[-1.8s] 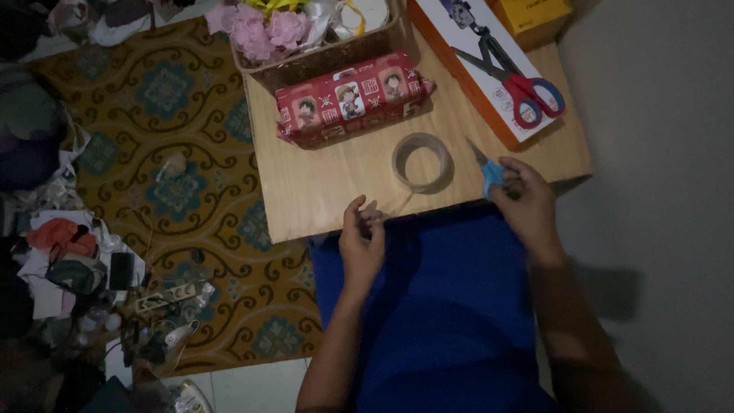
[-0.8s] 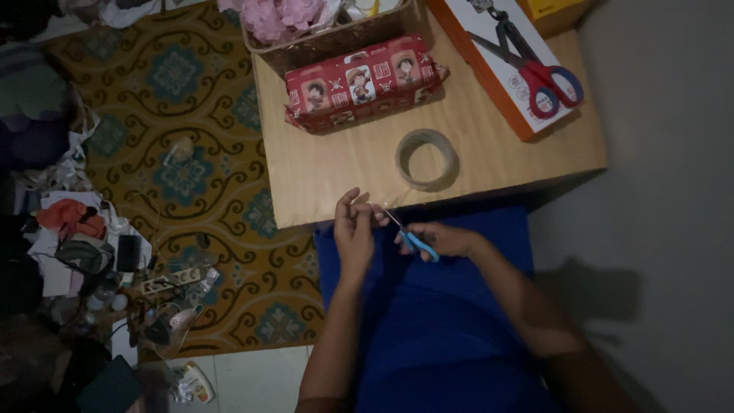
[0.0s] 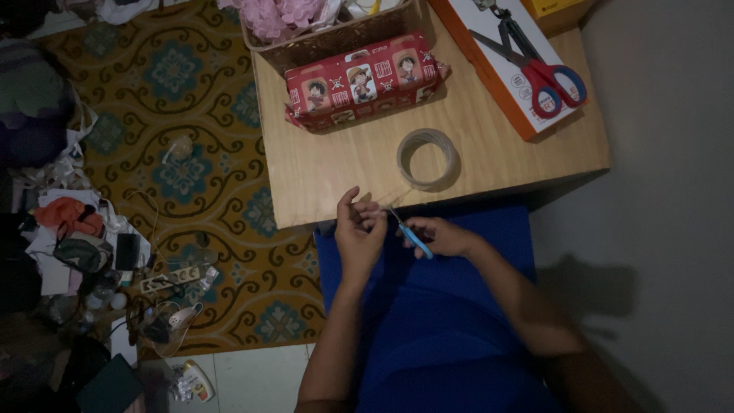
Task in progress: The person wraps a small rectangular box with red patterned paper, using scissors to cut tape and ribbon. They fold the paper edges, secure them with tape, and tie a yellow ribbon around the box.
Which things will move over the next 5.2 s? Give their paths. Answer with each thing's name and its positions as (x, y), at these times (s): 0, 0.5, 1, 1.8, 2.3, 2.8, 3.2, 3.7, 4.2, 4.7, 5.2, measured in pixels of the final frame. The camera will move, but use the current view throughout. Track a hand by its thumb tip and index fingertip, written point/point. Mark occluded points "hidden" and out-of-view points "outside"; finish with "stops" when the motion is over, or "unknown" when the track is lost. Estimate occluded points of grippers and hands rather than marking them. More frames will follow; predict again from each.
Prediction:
small blue scissors: (409, 234) (409, 233) (408, 233) (405, 232) (402, 230) (401, 228) (402, 228) (402, 228) (402, 229) (457, 226) (489, 153)
left hand: (382, 213)/(357, 189) (381, 213)/(357, 187) (375, 207)/(354, 186) (376, 205)/(353, 186) (377, 206)/(353, 186) (376, 204)/(362, 187) (378, 202)/(375, 193) (376, 203)/(375, 194) (378, 203)/(376, 196) (361, 208)/(361, 201) (327, 218)/(325, 209)
right hand: (415, 251)/(401, 234) (412, 253)/(400, 235) (409, 253)/(401, 237) (408, 252)/(398, 235) (403, 254)/(395, 230) (399, 250)/(393, 230) (399, 249)/(395, 230) (398, 249)/(397, 232) (400, 252)/(396, 233) (446, 248)/(447, 228) (480, 173)/(504, 173)

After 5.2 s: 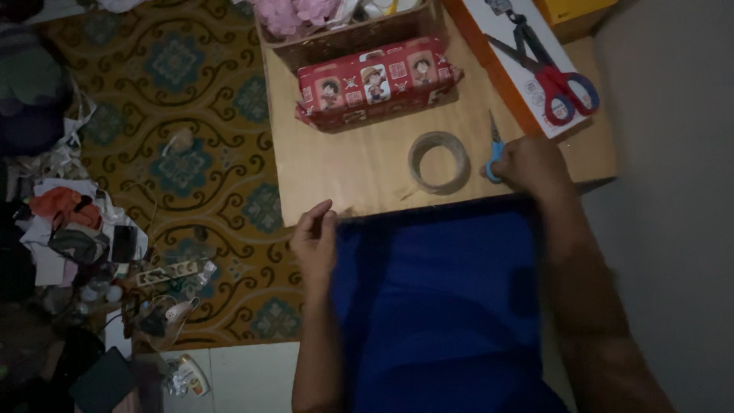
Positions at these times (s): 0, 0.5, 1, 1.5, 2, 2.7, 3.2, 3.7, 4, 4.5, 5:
roll of clear tape: (439, 162) (439, 162) (439, 162) (439, 162) (439, 162) (439, 162) (439, 162) (439, 162) (439, 162) (442, 164) (436, 179)
left hand: (332, 213)/(330, 204) (377, 220)/(376, 206) (383, 221)/(385, 203) (392, 229)/(393, 209) (357, 220)/(364, 190) (380, 220)/(362, 187) (380, 217)/(363, 184) (381, 215)/(353, 181) (381, 215)/(350, 183) (413, 203)/(392, 174) (439, 189)/(433, 182)
right hand: (486, 173)/(510, 174) (477, 180)/(480, 181) (452, 206)/(455, 204) (400, 231)/(399, 233) (391, 234)/(393, 238) (391, 228)/(389, 229) (390, 228)/(387, 226) (398, 229)/(392, 228) (413, 241)/(408, 232) (442, 200)/(444, 179) (459, 200)/(457, 188)

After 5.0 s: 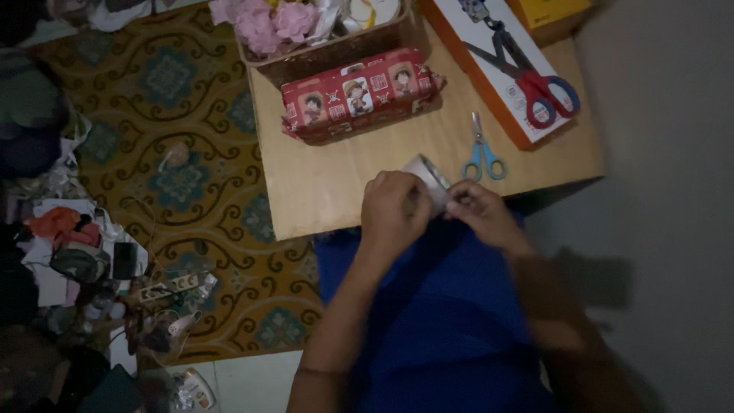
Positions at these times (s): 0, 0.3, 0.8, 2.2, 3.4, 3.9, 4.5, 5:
roll of clear tape: (422, 187) (432, 184) (431, 182) (445, 196) stops
large red and blue scissors: (531, 84) (531, 84) (531, 84) (523, 118) (497, 159) stops
left hand: (425, 197)/(419, 191) (439, 201)/(432, 178) (444, 194)/(437, 174) (437, 172)/(434, 169) (445, 167)/(434, 165) (450, 166)/(435, 165) (454, 164)/(432, 164) (455, 161)/(414, 144)
right hand: (449, 206)/(446, 194) (452, 205)/(459, 176) (449, 182)/(449, 175) (526, 137)/(548, 122) (494, 174)/(519, 173) (493, 174)/(519, 175) stops

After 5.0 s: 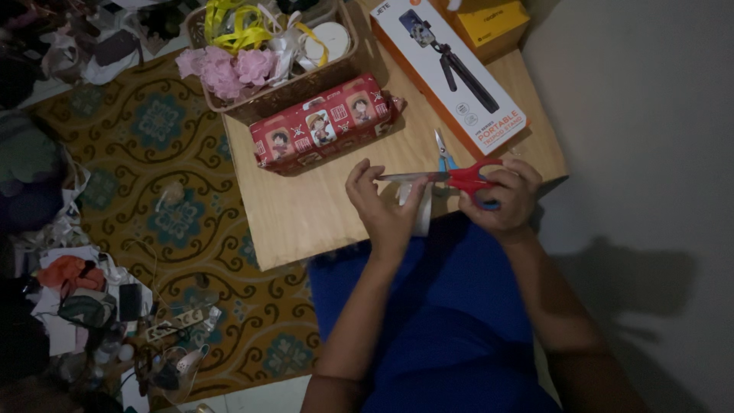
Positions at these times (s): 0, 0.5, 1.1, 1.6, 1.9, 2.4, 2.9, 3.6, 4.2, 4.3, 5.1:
roll of clear tape: (417, 210) (418, 211) (418, 184) (423, 118) (424, 114) (428, 119) (434, 120) (410, 122) stops
large red and blue scissors: (459, 178) (460, 177) (468, 152) (478, 92) (477, 91) (483, 102) (483, 107) (479, 116) stops
box wrapped in red patterned paper: (325, 127) (325, 127) (325, 127) (325, 127) (325, 127) (325, 127) (325, 127) (325, 127) (327, 137) (326, 138) (306, 169)
left hand: (421, 181)/(380, 169) (408, 176)/(372, 159) (434, 205)/(404, 185) (446, 139)/(416, 120) (449, 132)/(425, 112) (447, 145)/(421, 112) (434, 143)/(409, 105) (393, 158)/(355, 126) (288, 159)/(271, 151) (287, 164)/(270, 156) (291, 199)/(265, 172)
right hand: (462, 189)/(484, 192) (466, 189)/(489, 189) (473, 168)/(497, 163) (481, 109)/(506, 103) (479, 105)/(503, 99) (482, 118)/(503, 109) (468, 140)/(505, 112) (409, 146)/(430, 113) (369, 107)/(383, 84) (370, 117)/(386, 82) (371, 212)/(382, 182)

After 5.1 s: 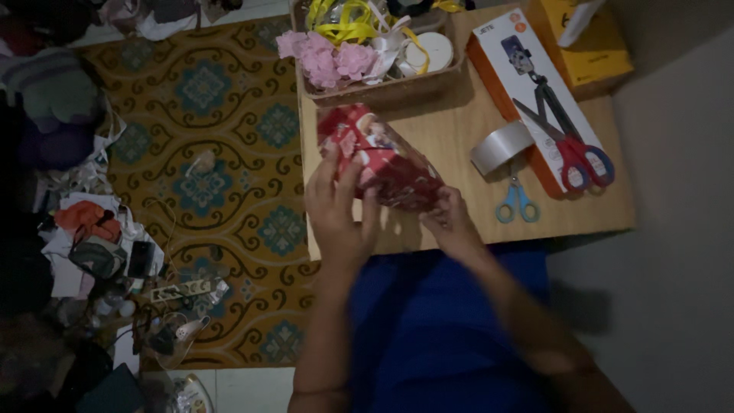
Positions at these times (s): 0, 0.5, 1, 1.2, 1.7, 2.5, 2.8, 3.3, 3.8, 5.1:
box wrapped in red patterned paper: (378, 161) (409, 151) (415, 144) (415, 146) (416, 152) (421, 155) (424, 163) (420, 160) (421, 149) (424, 148)
left hand: (371, 188)/(357, 157) (409, 179)/(405, 152) (416, 170)/(410, 146) (419, 171)/(411, 153) (409, 165)/(376, 138) (421, 167)/(420, 150) (416, 167)/(419, 152) (413, 159)/(384, 113) (414, 156)/(414, 148) (432, 185)/(423, 147)
right hand: (420, 216)/(437, 188) (430, 199)/(432, 156) (426, 173)/(443, 131) (429, 163)/(445, 135) (436, 160)/(439, 147) (434, 150)/(450, 127) (428, 157)/(426, 119) (435, 146)/(442, 104) (425, 188)/(441, 155) (435, 183)/(435, 141)

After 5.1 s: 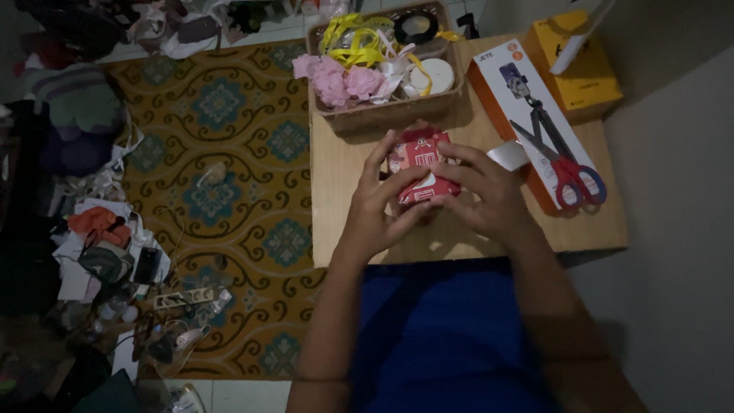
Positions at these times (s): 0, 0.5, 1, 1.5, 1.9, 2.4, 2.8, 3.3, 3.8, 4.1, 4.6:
box wrapped in red patterned paper: (422, 171) (430, 196) (434, 215) (433, 209) (428, 204) (416, 196) (354, 208) (319, 201) (368, 195) stops
left hand: (429, 206)/(422, 170) (434, 232)/(431, 199) (451, 246)/(431, 207) (448, 248)/(426, 210) (447, 240)/(426, 193) (420, 233)/(408, 190) (370, 242)/(342, 209) (344, 228)/(308, 201) (384, 230)/(357, 196) (379, 230)/(353, 196) (377, 233)/(353, 194)
right hand: (432, 204)/(433, 165) (436, 178)/(432, 153) (439, 195)/(433, 183) (439, 203)/(432, 190) (442, 205)/(428, 192) (459, 200)/(450, 173) (412, 252)/(405, 240) (366, 271)/(358, 259) (329, 256)/(327, 217) (321, 253)/(321, 209) (350, 271)/(342, 256)

